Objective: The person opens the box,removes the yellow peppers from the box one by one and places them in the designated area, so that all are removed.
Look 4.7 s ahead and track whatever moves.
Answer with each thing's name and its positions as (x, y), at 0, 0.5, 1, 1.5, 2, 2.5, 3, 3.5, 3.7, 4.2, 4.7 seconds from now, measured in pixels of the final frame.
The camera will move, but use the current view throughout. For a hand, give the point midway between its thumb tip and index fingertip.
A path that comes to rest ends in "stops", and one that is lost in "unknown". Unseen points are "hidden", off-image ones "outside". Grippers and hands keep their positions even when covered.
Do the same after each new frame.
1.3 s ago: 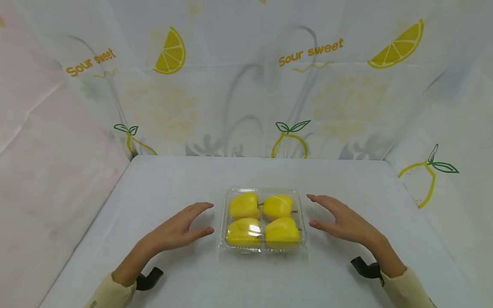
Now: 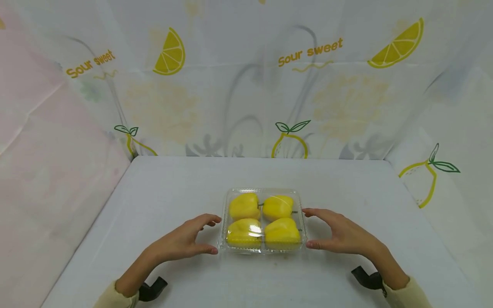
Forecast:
right hand: (301, 228) (300, 230) (299, 230) (300, 230) (299, 231) (299, 231) (299, 231) (300, 230) (302, 234) (305, 251) (303, 253)

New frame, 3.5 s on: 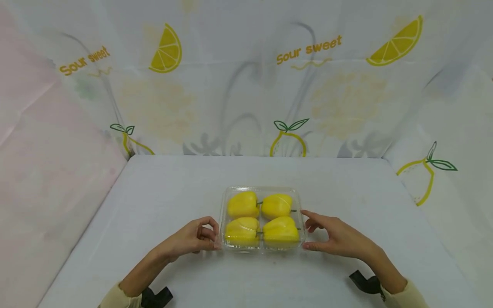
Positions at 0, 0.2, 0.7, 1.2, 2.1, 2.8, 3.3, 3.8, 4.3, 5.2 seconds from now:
clear plastic clamshell box: (262, 220) (261, 220) (261, 219) (261, 219) (262, 219) (264, 216) (264, 206) (264, 198) (263, 198) (263, 202)
right hand: (299, 229) (301, 233) (304, 250) (302, 252) (302, 249) (312, 221) (309, 169) (297, 161) (289, 179) (289, 185)

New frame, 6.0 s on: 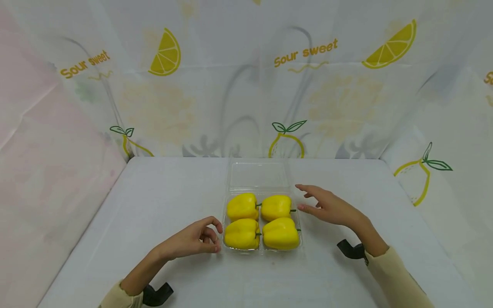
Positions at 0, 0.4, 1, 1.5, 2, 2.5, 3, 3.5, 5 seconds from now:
yellow bell pepper: (242, 234) (242, 234) (242, 234) (242, 234) (242, 234) (242, 234) (243, 233) (243, 233) (235, 225)
left hand: (216, 242) (216, 242) (216, 242) (214, 237) (225, 231) (236, 233) (240, 235) (240, 234) (227, 223)
right hand: (294, 198) (297, 211) (299, 225) stops

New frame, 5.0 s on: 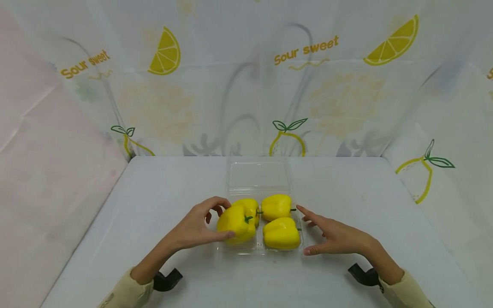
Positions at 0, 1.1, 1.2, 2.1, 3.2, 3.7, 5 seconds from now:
yellow bell pepper: (236, 224) (206, 203) (205, 203) (205, 206) (210, 205) stops
left hand: (228, 222) (196, 200) (195, 200) (198, 202) (199, 204) (220, 217) (262, 230)

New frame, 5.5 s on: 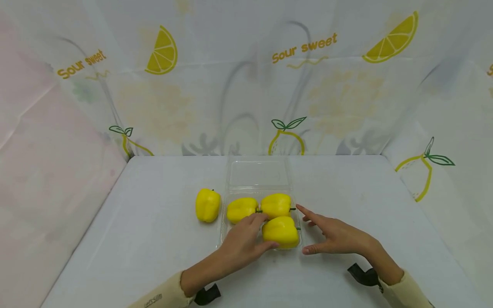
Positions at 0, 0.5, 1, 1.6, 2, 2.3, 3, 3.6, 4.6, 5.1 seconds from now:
yellow bell pepper: (280, 232) (280, 232) (281, 232) (280, 229) (279, 228) (278, 225) (271, 225) (247, 210) (217, 198) (199, 194)
left hand: (271, 232) (274, 232) (274, 231) (271, 231) (272, 229) (273, 228) (263, 226) (237, 214) (205, 204) (187, 199)

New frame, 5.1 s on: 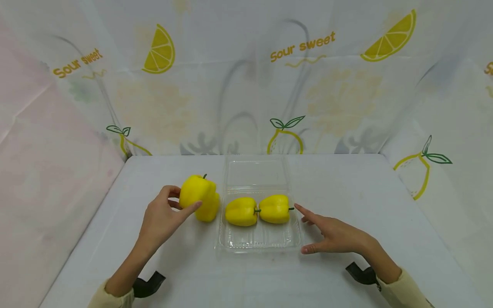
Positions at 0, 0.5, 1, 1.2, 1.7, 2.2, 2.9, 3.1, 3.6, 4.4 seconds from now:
yellow bell pepper: (197, 193) (183, 192) (178, 195) (178, 198) (181, 202) stops
left hand: (186, 198) (172, 197) (166, 202) (166, 203) (171, 204) (172, 206) (173, 204) (180, 204) (200, 204) (228, 209)

